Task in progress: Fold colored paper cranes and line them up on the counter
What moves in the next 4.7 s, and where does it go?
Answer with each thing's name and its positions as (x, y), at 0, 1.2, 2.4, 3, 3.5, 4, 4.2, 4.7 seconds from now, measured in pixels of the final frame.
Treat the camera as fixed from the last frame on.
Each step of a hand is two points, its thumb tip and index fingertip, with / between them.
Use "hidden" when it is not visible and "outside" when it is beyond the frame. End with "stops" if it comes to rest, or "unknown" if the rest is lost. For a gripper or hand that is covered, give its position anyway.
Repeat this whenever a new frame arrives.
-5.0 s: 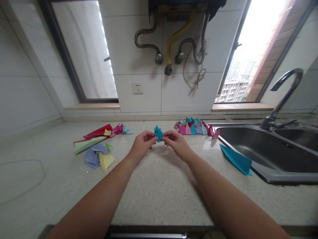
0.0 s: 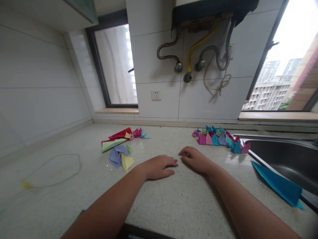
small light green paper crane: (129, 150) (132, 150) (174, 160) (174, 150) (175, 146) (174, 150) stops
left hand: (175, 175)/(181, 168) (129, 153)/(133, 146) (171, 159)/(169, 159) (173, 152)/(173, 147) (171, 149)/(172, 145) (172, 148)/(174, 148) (172, 147)/(173, 146) (172, 148)/(174, 149)
right hand: (184, 157)/(180, 156) (184, 158)/(181, 157) (178, 156)/(176, 157) (180, 150)/(180, 150) (183, 147)/(183, 148) (180, 149)/(181, 150) stops

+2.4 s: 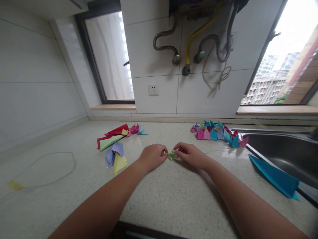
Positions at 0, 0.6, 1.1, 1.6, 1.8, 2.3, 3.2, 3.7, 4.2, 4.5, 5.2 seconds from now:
small light green paper crane: (171, 155) (172, 146) (172, 142) (172, 145) (172, 146) (173, 146) (174, 143) (173, 142) (174, 140) (175, 139) (171, 142)
left hand: (168, 155)/(166, 154) (171, 147)/(170, 143) (168, 145)/(170, 141) (170, 144)/(171, 143) (169, 143)/(171, 142) (170, 144)/(171, 144) (170, 144)/(170, 142) (168, 141)/(167, 140) (167, 139)/(167, 139) (172, 146)/(171, 138) (173, 149)/(170, 148)
right hand: (175, 152)/(174, 152) (178, 146)/(177, 146) (180, 142)/(181, 144) (178, 144)/(179, 145) (178, 145)/(178, 145) (179, 144)/(178, 144) (179, 145)/(179, 144) (181, 142)/(179, 139) (184, 138)/(184, 140) (184, 138)/(184, 140) (177, 144)/(175, 142)

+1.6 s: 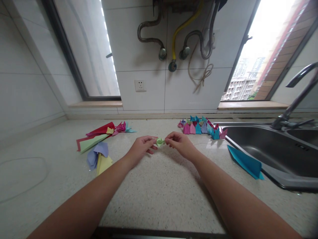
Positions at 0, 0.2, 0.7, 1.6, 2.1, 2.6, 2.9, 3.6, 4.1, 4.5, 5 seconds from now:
small light green paper crane: (160, 141) (160, 142) (161, 142) (161, 140) (160, 139) (162, 137) (161, 135) (157, 139) (163, 134) (161, 139) (160, 142)
right hand: (165, 140)/(166, 141) (165, 141)/(166, 141) (166, 139)/(165, 139) (165, 140)/(166, 140) (168, 138)/(166, 135) (170, 134)/(170, 136) (171, 133)/(171, 135) (163, 140)/(162, 138) (168, 135)/(167, 137) (166, 138)/(164, 138) (167, 139)/(167, 138)

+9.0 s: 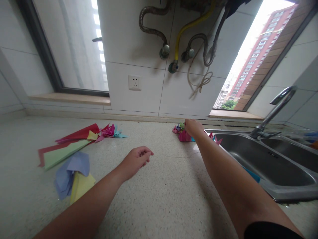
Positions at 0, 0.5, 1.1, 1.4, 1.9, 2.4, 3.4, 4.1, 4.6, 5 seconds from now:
left hand: (151, 154)/(153, 156) (151, 155)/(153, 157) (151, 155)/(153, 157) (151, 155)/(153, 157) (151, 154)/(153, 157) (151, 154)/(153, 157) (154, 160)/(155, 159) (154, 159)/(154, 159) (154, 161)/(155, 160) (148, 157)/(150, 156)
right hand: (186, 125)/(186, 125) (184, 124)/(183, 125) (183, 125)/(182, 125) (182, 124)/(181, 125) (185, 121)/(185, 121) (166, 140)/(165, 143) (154, 158)/(153, 157) (155, 159)/(155, 159) (155, 160)/(154, 160) (154, 160)/(153, 161)

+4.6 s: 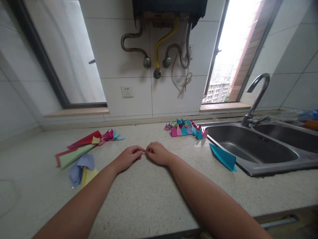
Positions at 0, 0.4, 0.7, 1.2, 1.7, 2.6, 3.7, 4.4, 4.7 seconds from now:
pale blue paper crane: (117, 137) (117, 137) (117, 137) (119, 133) (145, 136) (146, 136) (144, 139) stops
left hand: (144, 152)/(146, 152) (139, 150)/(142, 150) (122, 145)/(120, 137) (124, 143)/(123, 134) (142, 143)/(145, 135) (146, 146)/(140, 136) (144, 146)/(144, 143) stops
right hand: (147, 153)/(146, 153) (146, 153)/(146, 154) (146, 152)/(146, 154) (147, 152)/(146, 154) (148, 142)/(150, 139) (146, 143)/(147, 142) (146, 147)/(144, 140) (146, 145)/(147, 144) (146, 145)/(149, 146)

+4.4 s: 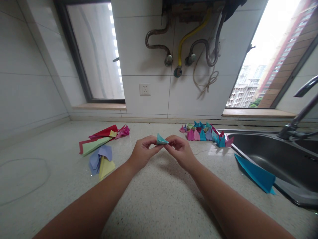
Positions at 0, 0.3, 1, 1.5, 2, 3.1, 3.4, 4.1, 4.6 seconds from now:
left hand: (164, 146)/(165, 144) (164, 146)/(165, 145) (161, 141)/(161, 141) (161, 140)/(163, 140) (164, 144)/(163, 140) (165, 147)/(161, 139) (165, 148)/(159, 141) (164, 146)/(159, 139) (161, 143)/(158, 139)
right hand: (165, 146)/(165, 145) (164, 146)/(167, 148) (162, 146)/(164, 143) (164, 143)/(165, 141) (166, 141)/(166, 140) (165, 144)/(164, 139) (164, 145)/(164, 140) (168, 141)/(165, 140) (170, 139)/(167, 138)

